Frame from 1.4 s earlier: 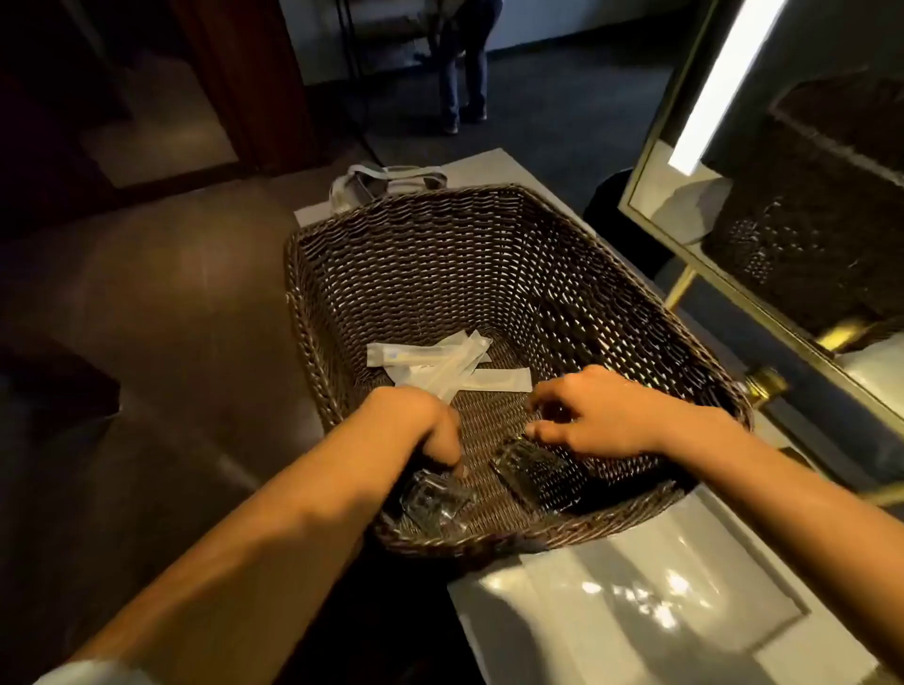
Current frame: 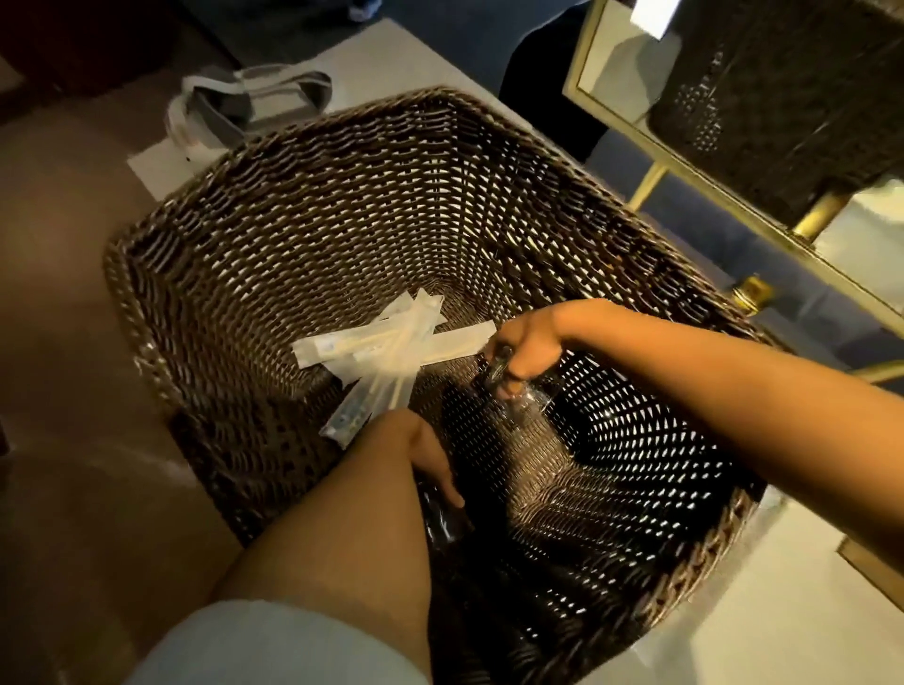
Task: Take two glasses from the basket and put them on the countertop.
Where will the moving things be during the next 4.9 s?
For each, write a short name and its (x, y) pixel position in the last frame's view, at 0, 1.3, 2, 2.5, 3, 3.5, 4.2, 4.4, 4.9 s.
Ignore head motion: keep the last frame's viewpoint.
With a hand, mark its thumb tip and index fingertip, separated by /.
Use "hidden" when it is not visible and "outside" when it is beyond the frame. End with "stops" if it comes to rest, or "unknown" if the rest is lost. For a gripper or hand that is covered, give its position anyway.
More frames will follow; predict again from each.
clear drinking glass: (441, 517) outside outside outside outside outside outside outside outside
clear drinking glass: (514, 390) hidden hidden outside outside outside outside outside outside

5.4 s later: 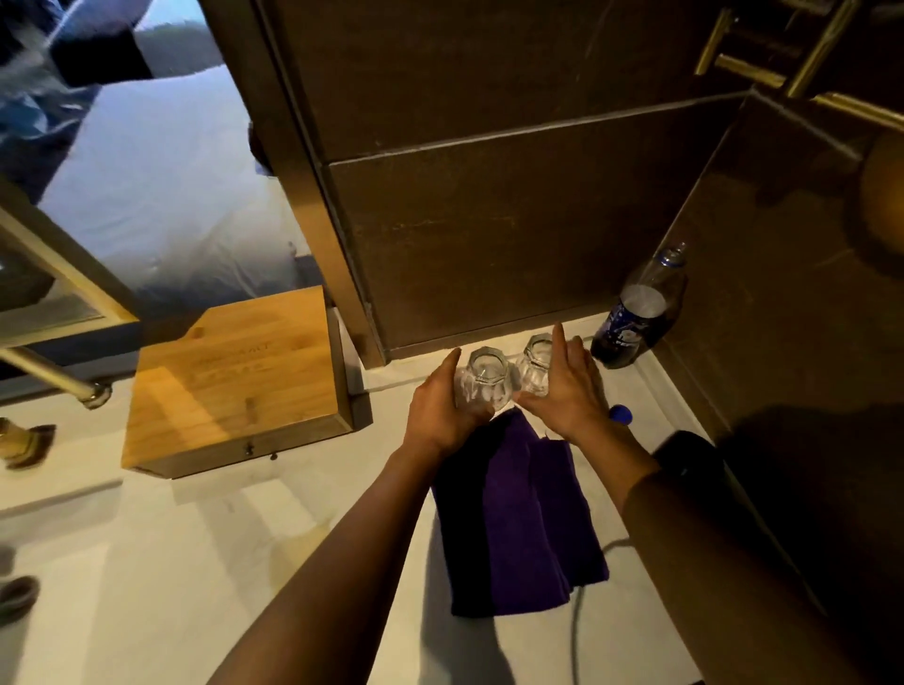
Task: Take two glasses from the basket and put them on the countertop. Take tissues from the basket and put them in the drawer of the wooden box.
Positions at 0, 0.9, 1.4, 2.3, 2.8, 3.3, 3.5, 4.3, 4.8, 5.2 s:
clear drinking glass: (538, 364) (481, 463) hidden hidden hidden hidden hidden hidden hidden hidden
left hand: (499, 408)/(458, 349) outside outside outside unknown
right hand: (514, 394)/(560, 326) outside outside outside outside outside unknown

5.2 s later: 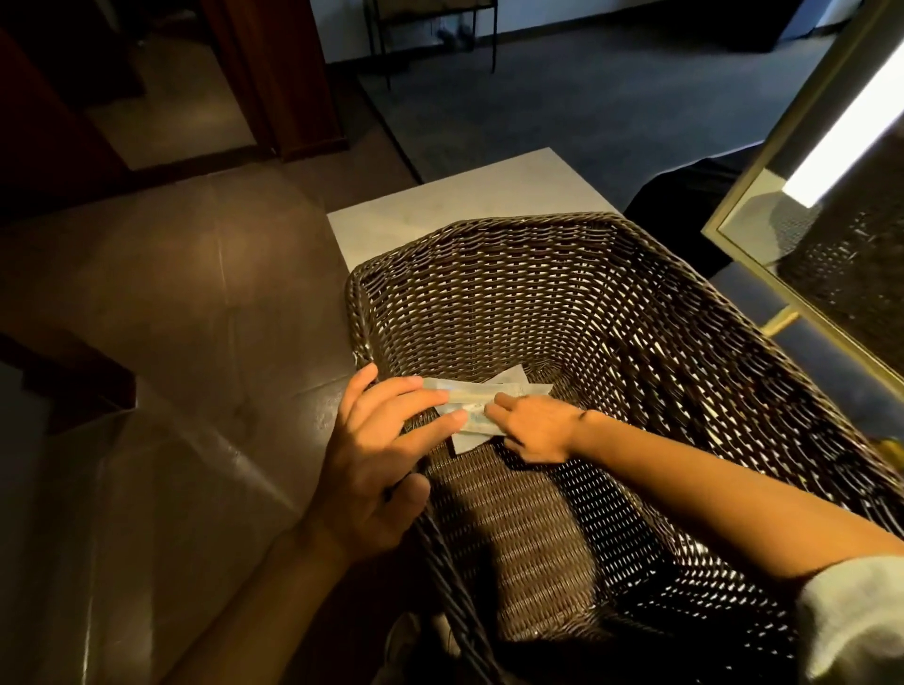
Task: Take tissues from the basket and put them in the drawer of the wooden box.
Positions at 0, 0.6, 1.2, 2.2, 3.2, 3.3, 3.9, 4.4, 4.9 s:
bunch of white tissue packets: (487, 407) (498, 401) (527, 409) (525, 433) (746, 568) (758, 576) outside outside outside
left hand: (428, 443)/(462, 403) (427, 446)/(459, 402) (425, 445)/(455, 406) (425, 443)/(443, 414) (427, 456)/(448, 445) (443, 503)/(466, 476) outside outside outside
right hand: (499, 439)/(491, 418) (482, 426)/(466, 395) (495, 406)/(499, 384) (535, 444)/(524, 424) (734, 620)/(746, 584) (732, 625)/(755, 591) outside outside outside

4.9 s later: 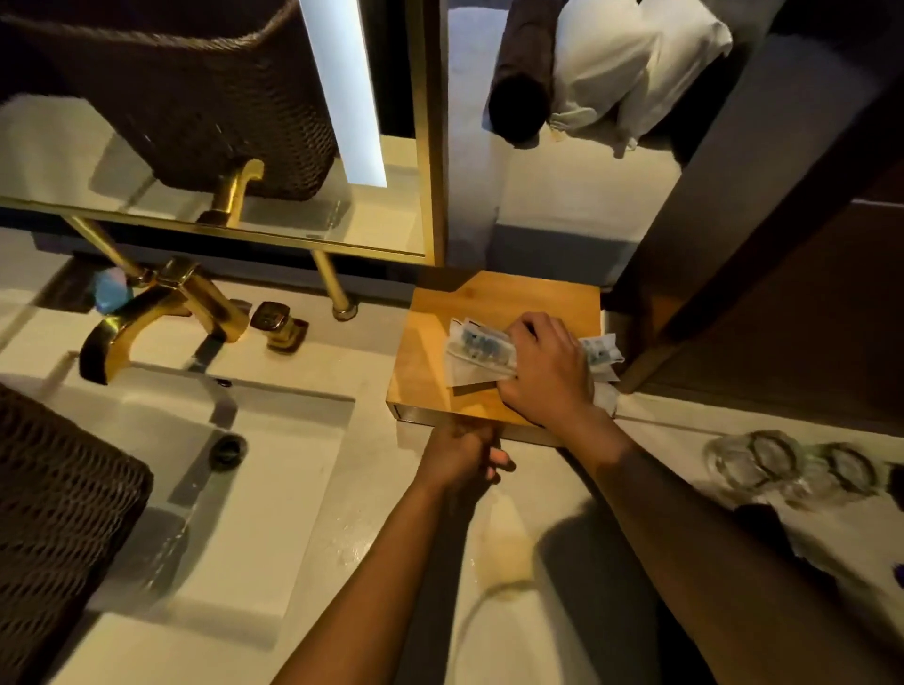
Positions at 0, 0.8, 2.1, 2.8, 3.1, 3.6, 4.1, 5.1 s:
bunch of white tissue packets: (523, 356) (522, 355) (437, 396) (480, 449) (486, 459) (481, 439) (494, 451) (491, 456)
wooden box drawer: (487, 427) (484, 467) (485, 494) stops
left hand: (488, 431)/(496, 444) (480, 505)/(500, 516) (431, 582)/(441, 500) (441, 585)/(441, 498) (469, 555)/(461, 482) (480, 488)/(463, 458) (481, 492)/(476, 445) (480, 489)/(478, 440)
right hand: (503, 380)/(511, 344) (502, 377)/(511, 340) (420, 441)/(406, 398) (451, 497)/(461, 438) (489, 511)/(494, 460) (476, 468)/(492, 436) (477, 494)/(488, 460) (482, 486)/(499, 457)

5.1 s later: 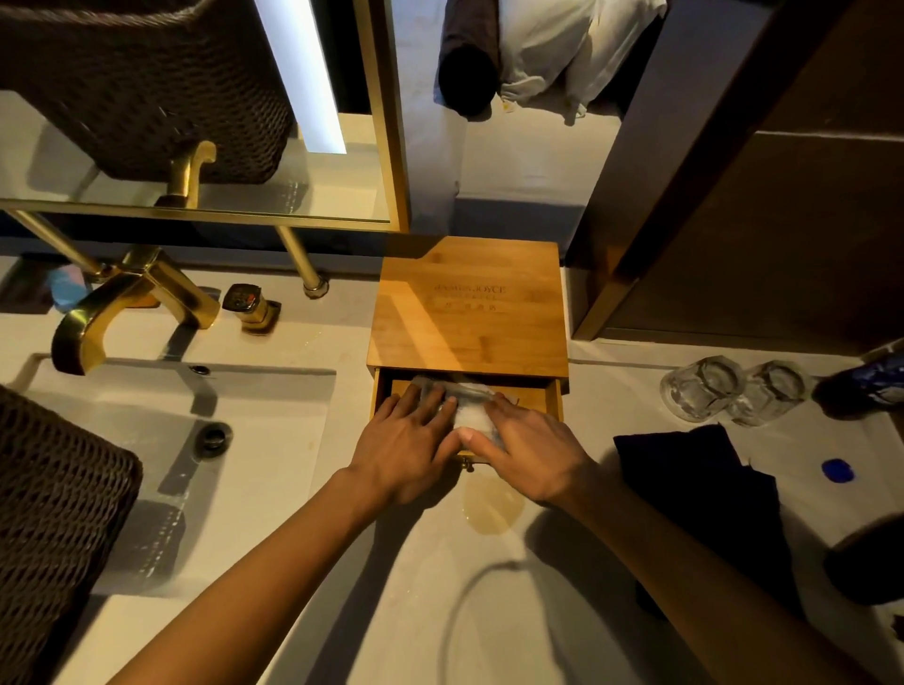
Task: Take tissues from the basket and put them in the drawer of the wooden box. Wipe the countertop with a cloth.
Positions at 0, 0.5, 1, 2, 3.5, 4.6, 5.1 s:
wooden box drawer: (468, 436) (468, 436) (468, 436) (468, 436) (466, 408) (467, 380) (467, 380)
left hand: (462, 433)/(456, 392) (473, 422)/(466, 377) (470, 412)/(458, 380) (426, 365)/(424, 343) (448, 304)/(446, 265) (448, 306)/(445, 266) (429, 398)/(418, 348)
right hand: (463, 427)/(477, 405) (459, 427)/(468, 406) (463, 441)/(471, 408) (469, 484)/(473, 506) (455, 428)/(453, 430) (618, 453)/(627, 430) (656, 502)/(682, 465)

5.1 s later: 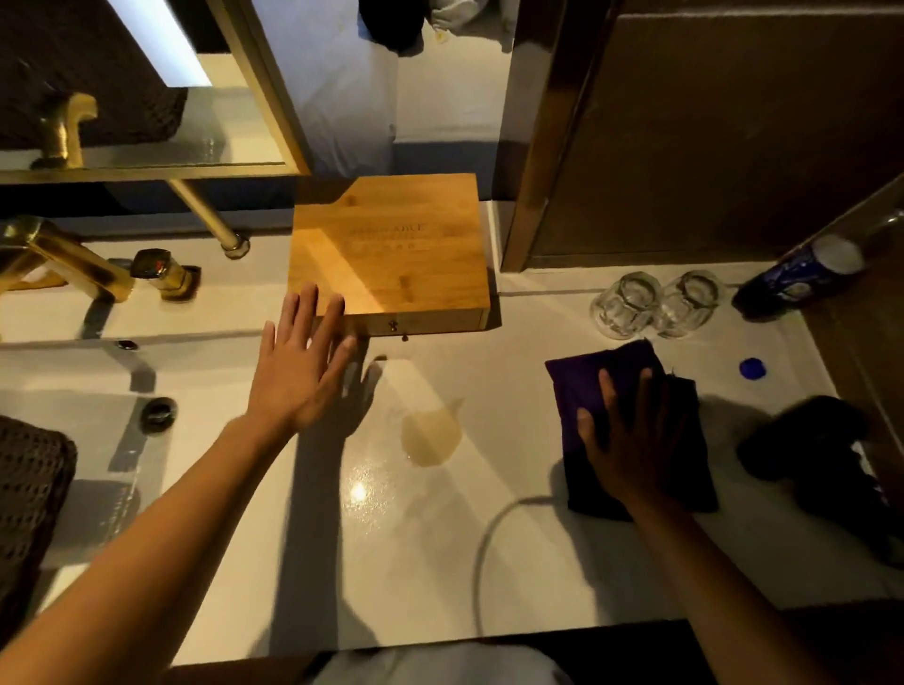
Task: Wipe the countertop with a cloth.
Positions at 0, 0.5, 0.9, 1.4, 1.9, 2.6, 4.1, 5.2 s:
purple cloth: (631, 431) (582, 437) (481, 470) (564, 503) (477, 430) (566, 462) (368, 531) (643, 442)
left hand: (349, 342)/(335, 295) (299, 552)/(287, 499) (297, 553)/(284, 500) (277, 582)/(264, 526) (282, 580)/(263, 523) (284, 579)/(263, 523) (259, 587)/(233, 529) (376, 550)/(360, 511)
right hand: (585, 417)/(610, 381) (528, 428)/(551, 384) (430, 471)/(447, 423) (515, 497)/(539, 449) (428, 424)/(455, 380) (519, 443)/(553, 407) (340, 581)/(306, 533) (598, 432)/(625, 392)

